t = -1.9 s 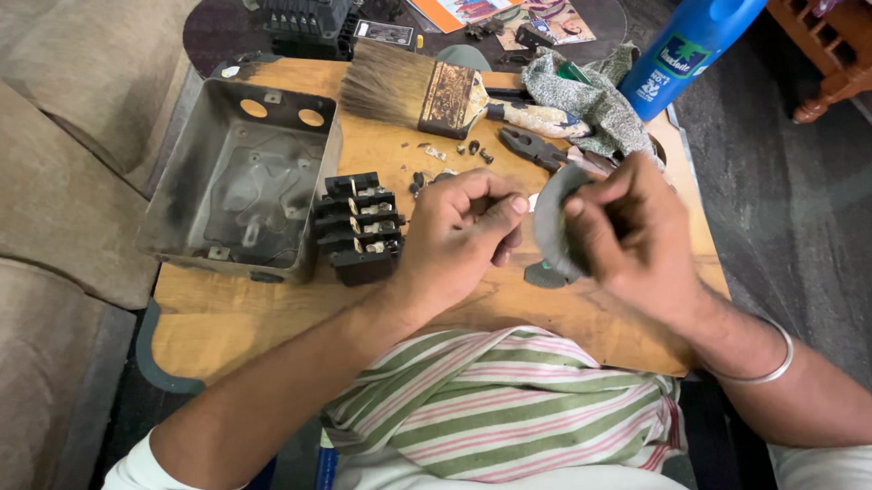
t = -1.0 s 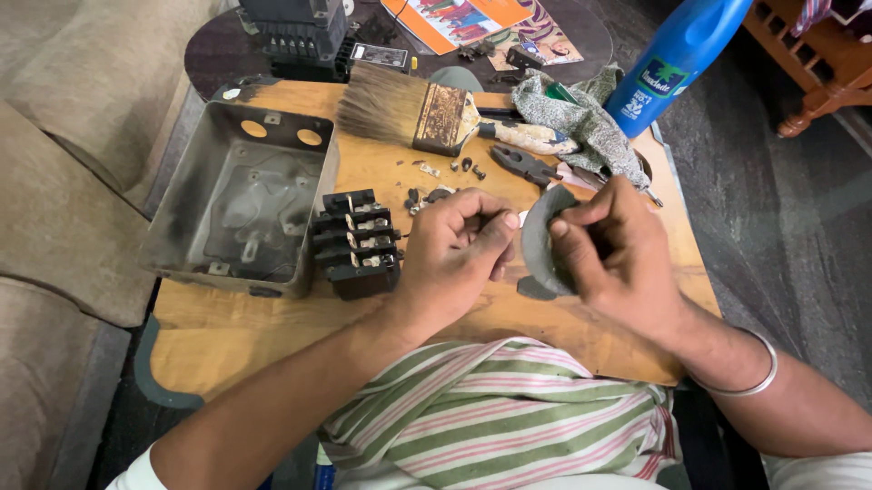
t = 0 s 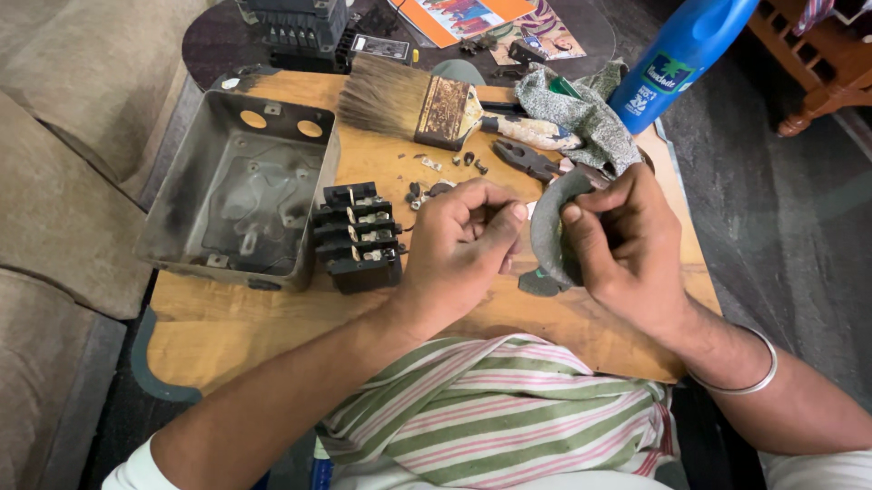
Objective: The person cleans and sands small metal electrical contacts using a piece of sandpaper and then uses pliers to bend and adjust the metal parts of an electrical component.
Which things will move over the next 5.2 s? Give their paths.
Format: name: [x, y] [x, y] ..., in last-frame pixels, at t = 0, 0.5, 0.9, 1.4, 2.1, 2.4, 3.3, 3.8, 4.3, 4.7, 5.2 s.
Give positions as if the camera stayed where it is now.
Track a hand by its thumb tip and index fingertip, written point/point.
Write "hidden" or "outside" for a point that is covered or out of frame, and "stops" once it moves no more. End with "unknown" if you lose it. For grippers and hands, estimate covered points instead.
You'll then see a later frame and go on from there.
large broken gray abrasive disc piece: [550, 227] [558, 218] [547, 233] [548, 225] [552, 217] [537, 230] [553, 214] [543, 224] [555, 208] [544, 229] [547, 226]
right hand: [574, 213]/[595, 207] [575, 211]/[596, 208] [569, 213]/[592, 211] [565, 211]/[586, 207] [569, 203]/[588, 200] [560, 202]/[578, 201] [563, 202]/[581, 199] [547, 219]/[567, 214] [562, 209]/[581, 208] [553, 215]/[572, 210] [557, 217]/[577, 212]

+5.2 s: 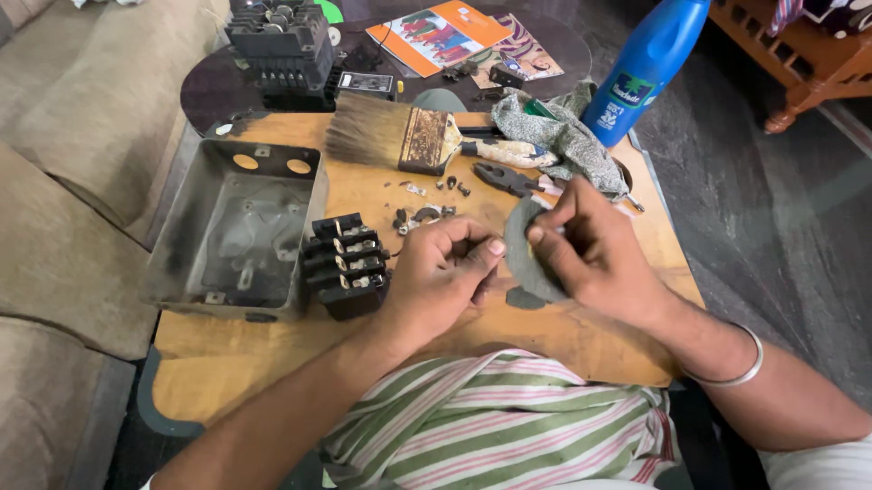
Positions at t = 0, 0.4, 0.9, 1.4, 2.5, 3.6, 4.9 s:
large broken gray abrasive disc piece: [526, 250] [521, 259] [519, 263] [526, 250] [533, 232] [533, 242] [571, 194]
small flat metal contact strip: hidden hidden hidden hidden [500, 233] [506, 234] [475, 212]
left hand: [500, 247]/[498, 260] [498, 244]/[499, 256] [496, 248]/[496, 257] [504, 249]/[501, 260] [489, 233]/[490, 246] [501, 240]/[500, 240] [457, 216]/[462, 222]
right hand: [534, 242]/[552, 236] [547, 236]/[557, 231] [532, 247]/[544, 242] [541, 228]/[560, 223] [550, 214]/[566, 212] [546, 227]/[566, 223] [599, 156]/[619, 159]

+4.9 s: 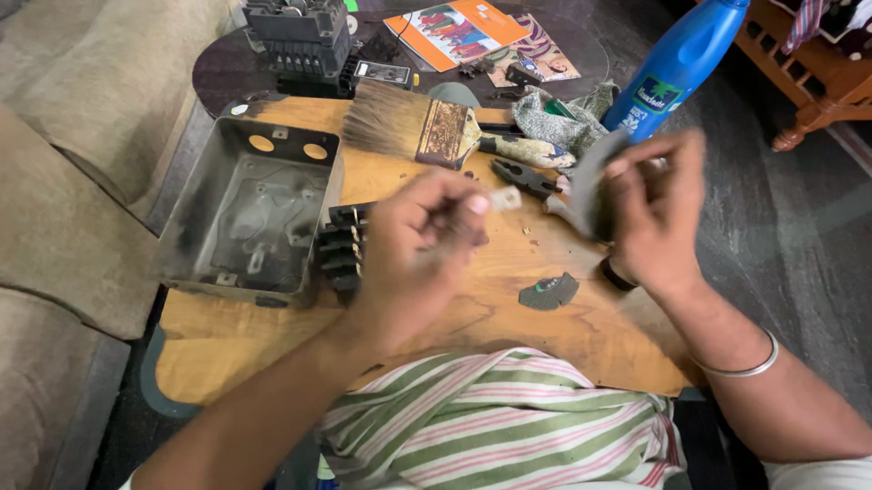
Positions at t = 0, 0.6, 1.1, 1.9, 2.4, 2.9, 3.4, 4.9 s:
large broken gray abrasive disc piece: [593, 188] [527, 256] stops
small flat metal contact strip: [501, 200] [475, 185] [502, 203] [490, 198] [455, 172] [449, 182] [472, 207] hidden
pliers with pale pink handles: [540, 184] [537, 181] [542, 182] [601, 131] [578, 181] [542, 208] [536, 219] [544, 166]
left hand: [483, 203]/[486, 209] [461, 188]/[461, 194] [486, 206]/[481, 206] [468, 198]/[476, 209] [439, 178]/[444, 182] [433, 184]/[429, 179] [445, 219]/[425, 209] [513, 232]/[428, 140]
right hand: [628, 149]/[649, 153] [574, 194]/[590, 184] [556, 218]/[566, 173] [598, 156]/[590, 142] [575, 248]/[536, 194] [564, 235]/[525, 167] [572, 252]/[531, 171] [529, 185]/[546, 158]

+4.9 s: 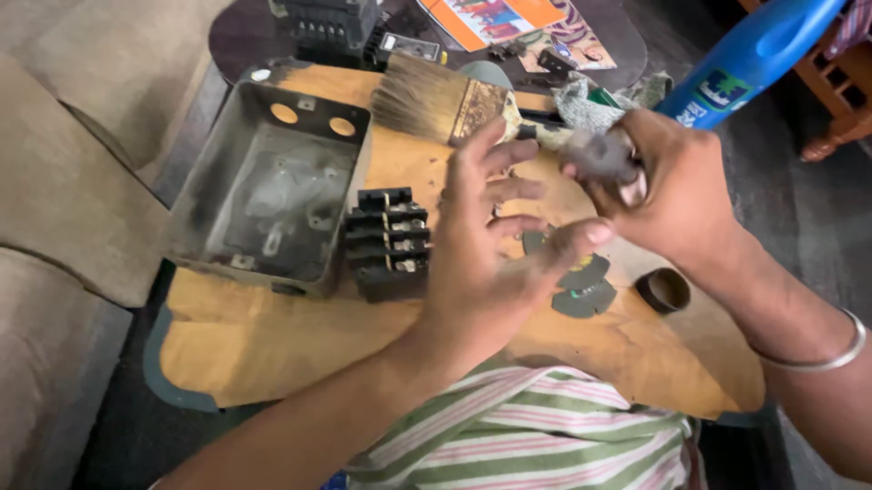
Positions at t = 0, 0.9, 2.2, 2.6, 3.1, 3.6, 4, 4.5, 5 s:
small flat metal contact strip: hidden outside [603, 129] [627, 154] [642, 172] [625, 168] [646, 197] [613, 182] [572, 106]
pliers with pale pink handles: [616, 165] [697, 81] [659, 171] [683, 177] [686, 217] [666, 228] [665, 236] [663, 229] [637, 148]
left hand: [603, 238]/[501, 125] [613, 195]/[551, 151] [608, 133]/[597, 136] [601, 164]/[606, 139] [586, 195]/[635, 157] [572, 194]/[618, 163] [599, 208]/[629, 190] [591, 204]/[631, 180] outside/[625, 35]
right hand: [593, 184]/[618, 156] [668, 63]/[639, 119] [658, 192]/[663, 164] [667, 202]/[692, 148] [657, 254]/[672, 255] [637, 265]/[646, 272] [635, 273]/[654, 275] [627, 264]/[629, 263] [604, 175]/[644, 163]

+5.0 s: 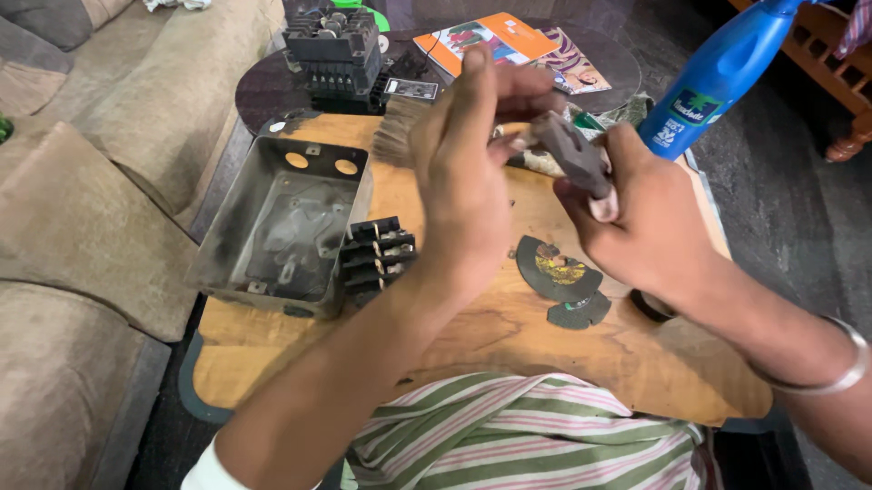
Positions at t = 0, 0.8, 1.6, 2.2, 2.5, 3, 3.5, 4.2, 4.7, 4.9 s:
small flat metal contact strip: [526, 139] hidden [508, 144] [545, 122] [557, 142] [544, 143] [550, 146] [559, 152] [550, 119] [547, 106]
pliers with pale pink handles: [587, 170] [555, 190] [554, 178] [576, 172] [602, 153] [598, 169] [659, 132] [647, 142] [643, 160] [630, 158]
left hand: [467, 59]/[541, 84] [392, 5]/[491, 138] [366, 5]/[543, 69] [535, 141]/[524, 123] [537, 166]/[536, 130] [520, 166]/[541, 122] [510, 163]/[541, 115] [546, 162]/[541, 138] [491, 147]/[528, 94] [513, 161]/[530, 110]
right hand: [561, 196]/[596, 182] [549, 189]/[573, 152] [544, 194]/[565, 163] [542, 232]/[550, 208] [577, 184]/[586, 121] [619, 191]/[620, 160] [639, 169]/[620, 126] [634, 164]/[646, 99] [624, 205]/[610, 173] [614, 212]/[611, 196]

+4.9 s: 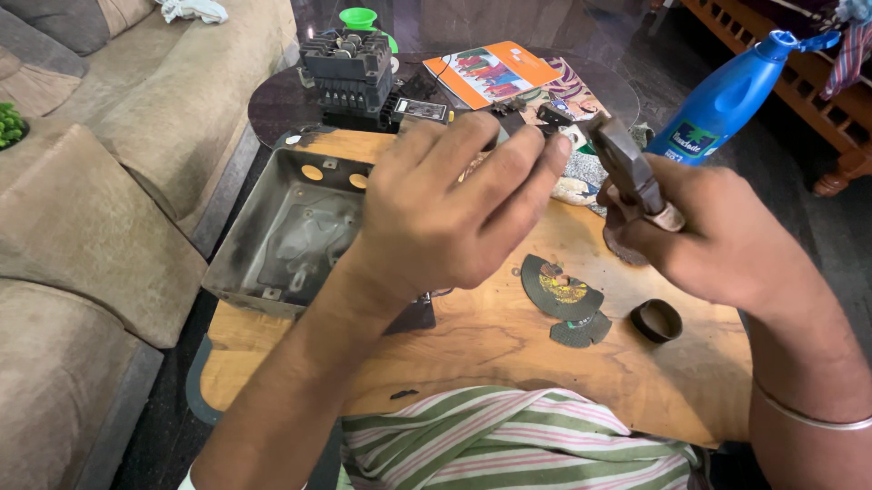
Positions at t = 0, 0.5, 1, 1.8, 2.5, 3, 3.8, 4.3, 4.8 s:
small flat metal contact strip: [571, 136] [565, 138] [562, 141] [522, 209] [497, 251] [494, 235] [537, 123] [579, 172] [584, 178]
pliers with pale pink handles: [639, 185] [618, 193] [612, 192] [525, 257] [525, 270] [528, 262] [576, 188] [644, 175] [646, 171]
left hand: [536, 184]/[556, 139] [531, 186]/[550, 155] [536, 182]/[550, 155] [346, 107]/[449, 216] [326, 118]/[453, 235] [318, 112]/[473, 219] [530, 138]/[518, 123] [525, 185]/[554, 146] [579, 200]/[571, 186]
right hand: [623, 235]/[620, 220] [603, 240]/[604, 216] [597, 238]/[604, 216] [519, 252]/[543, 228] [515, 254]/[549, 236] [510, 255]/[542, 236] [561, 242]/[542, 182] [611, 185]/[594, 180] [609, 188]/[597, 182]

